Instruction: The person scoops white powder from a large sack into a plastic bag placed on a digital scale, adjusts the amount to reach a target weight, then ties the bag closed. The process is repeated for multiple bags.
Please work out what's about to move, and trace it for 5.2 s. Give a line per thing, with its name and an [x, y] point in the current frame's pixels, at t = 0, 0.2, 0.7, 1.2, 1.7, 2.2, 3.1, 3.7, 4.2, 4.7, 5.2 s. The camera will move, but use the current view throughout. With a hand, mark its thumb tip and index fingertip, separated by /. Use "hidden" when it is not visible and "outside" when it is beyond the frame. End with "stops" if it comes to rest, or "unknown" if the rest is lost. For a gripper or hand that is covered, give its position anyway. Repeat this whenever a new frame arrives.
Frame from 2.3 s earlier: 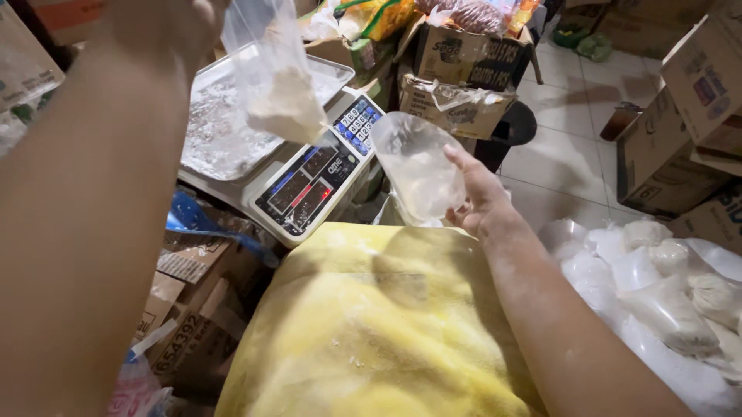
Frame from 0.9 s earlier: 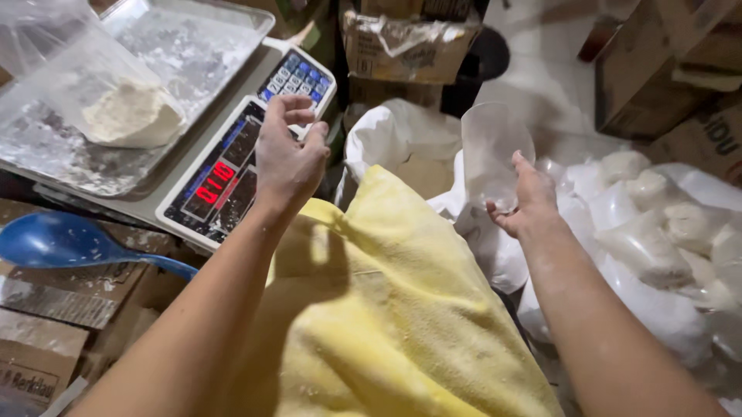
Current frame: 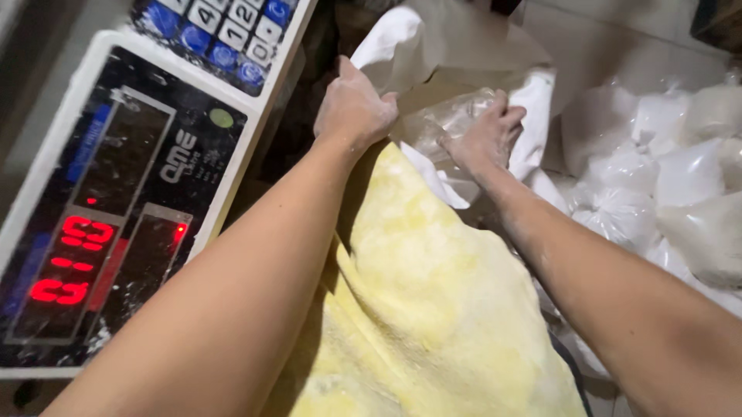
translucent plastic scoop: [454, 125] [441, 140] [449, 128] [456, 117] hidden hidden hidden [424, 137] [453, 123] [498, 117] [495, 111]
left hand: [392, 96]/[336, 59] [388, 78]/[354, 71] [427, 29]/[406, 31] [364, 104]/[354, 52] [372, 106]/[373, 78] [374, 97]/[373, 72] [372, 117]/[374, 69] [376, 128]/[375, 74] [377, 163]/[375, 102] [359, 190]/[349, 122] [373, 223]/[359, 136]
right hand: [441, 143]/[502, 95] [430, 160]/[462, 113] [425, 170]/[462, 141] [439, 134]/[487, 92] [465, 117]/[500, 66] [430, 147]/[455, 92] [377, 157]/[379, 145] [437, 144]/[439, 120] [495, 131]/[487, 105] [545, 118]/[550, 102] [557, 132]/[540, 99]

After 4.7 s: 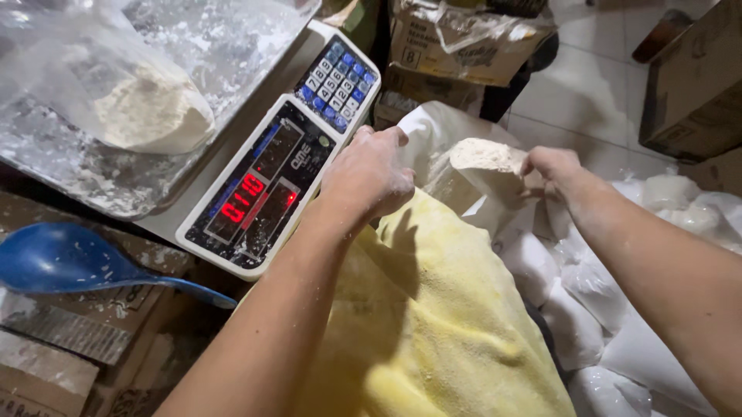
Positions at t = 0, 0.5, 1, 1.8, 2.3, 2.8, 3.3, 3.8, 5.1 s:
clear plastic bag of white powder: [122, 90] [122, 90] [122, 90] [136, 87] [116, 86] [148, 71] [121, 69] [128, 68] [100, 68]
translucent plastic scoop: [489, 171] [487, 157] [454, 63] outside outside outside outside outside hidden
left hand: [404, 175]/[398, 138] [418, 179]/[410, 136] [308, 77]/[288, 36] outside outside outside outside outside outside
right hand: [524, 171]/[527, 162] [530, 169]/[518, 152] [513, 57]/[499, 50] outside outside outside outside outside unknown

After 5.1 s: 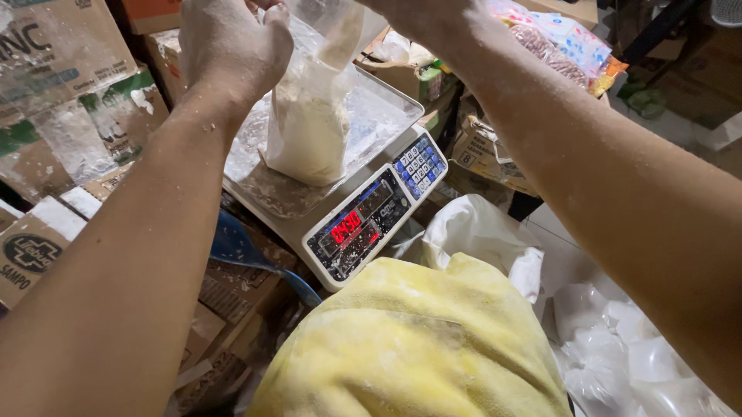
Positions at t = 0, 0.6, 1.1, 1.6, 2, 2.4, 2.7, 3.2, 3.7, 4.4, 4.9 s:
translucent plastic scoop: hidden hidden [415, 72] [477, 170] [517, 225] [511, 253] [482, 253] hidden hidden hidden hidden
left hand: [278, 14]/[268, 21] [302, 21]/[292, 23] [299, 8]/[275, 14] [415, 39]/[408, 30] [458, 129]/[459, 124] [463, 184]/[462, 182] [466, 220]/[456, 206] [456, 230]/[428, 212] [447, 225]/[422, 209] [454, 225]/[427, 208] [456, 237]/[430, 212]

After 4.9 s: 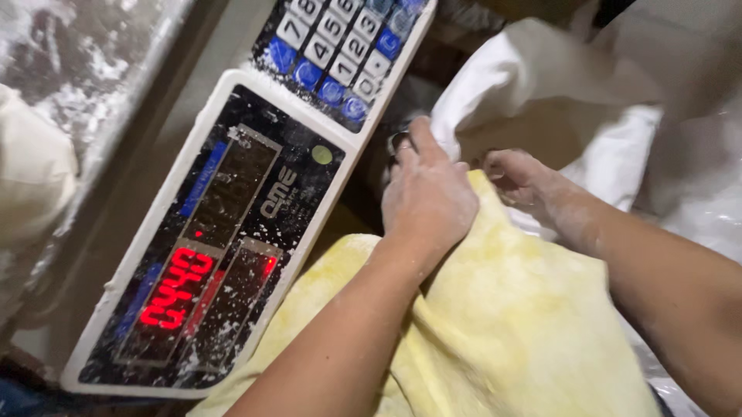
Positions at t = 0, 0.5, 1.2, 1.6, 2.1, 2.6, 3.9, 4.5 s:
clear plastic bag of white powder: [29, 162] [29, 162] [29, 162] [29, 162] [29, 162] outside hidden hidden
translucent plastic scoop: hidden [528, 145] [620, 106] [585, 12] hidden hidden hidden hidden
left hand: [462, 168]/[414, 118] [490, 206]/[435, 137] [530, 350]/[495, 308] [383, 296]/[383, 299] unknown
right hand: [484, 168]/[480, 168] [574, 160]/[568, 154] [693, 152]/[660, 130] outside unknown

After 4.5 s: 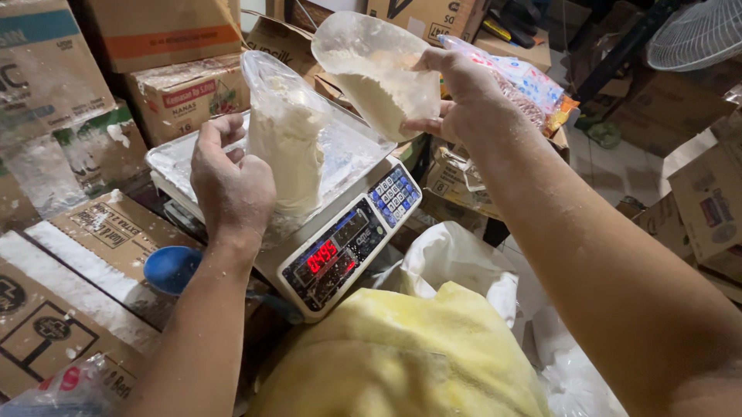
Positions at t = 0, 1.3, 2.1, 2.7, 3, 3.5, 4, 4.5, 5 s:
clear plastic bag of white powder: [284, 141] [292, 147] [287, 147] [293, 138] [293, 138] [293, 138] [293, 138] [293, 138] [299, 140]
translucent plastic scoop: [378, 75] [370, 68] [429, 126] [388, 221] [295, 245] [44, 255] [9, 270] outside outside
left hand: [242, 157]/[239, 123] [283, 62]/[286, 75] [290, 83]/[286, 73] [305, 61]/[282, 66] [233, 88]/[236, 82] outside/[34, 203] outside [133, 146]/[147, 159] [282, 38]/[274, 78]
right hand: [418, 63]/[438, 66] [399, 49]/[406, 25] [460, 119]/[465, 122] [422, 201]/[406, 206] [345, 229]/[335, 238] [156, 269]/[146, 258] [128, 277]/[135, 268] [240, 209]/[233, 193] [333, 104]/[340, 110]

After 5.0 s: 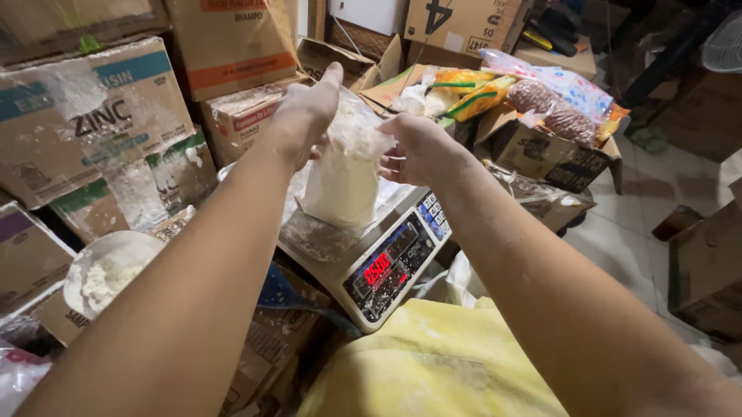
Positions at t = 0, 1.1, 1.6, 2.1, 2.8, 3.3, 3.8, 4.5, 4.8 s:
clear plastic bag of white powder: [345, 162] [339, 127] [339, 150] [335, 175] [395, 189] [431, 307] [433, 320] stops
left hand: [333, 72]/[323, 106] [300, 22]/[287, 18] [292, 53]/[242, 36] [351, 108]/[353, 100] [400, 128]/[419, 133] [458, 244]/[480, 240] [456, 248]/[462, 194] [457, 263]/[451, 292] [452, 254]/[457, 276]
right hand: [377, 127]/[382, 132] [415, 34]/[392, 18] [436, 48]/[445, 32] [330, 143]/[327, 121] [382, 75]/[357, 88] [477, 284]/[456, 234] [455, 258]/[433, 250] [482, 258]/[460, 208] [467, 274]/[464, 233]

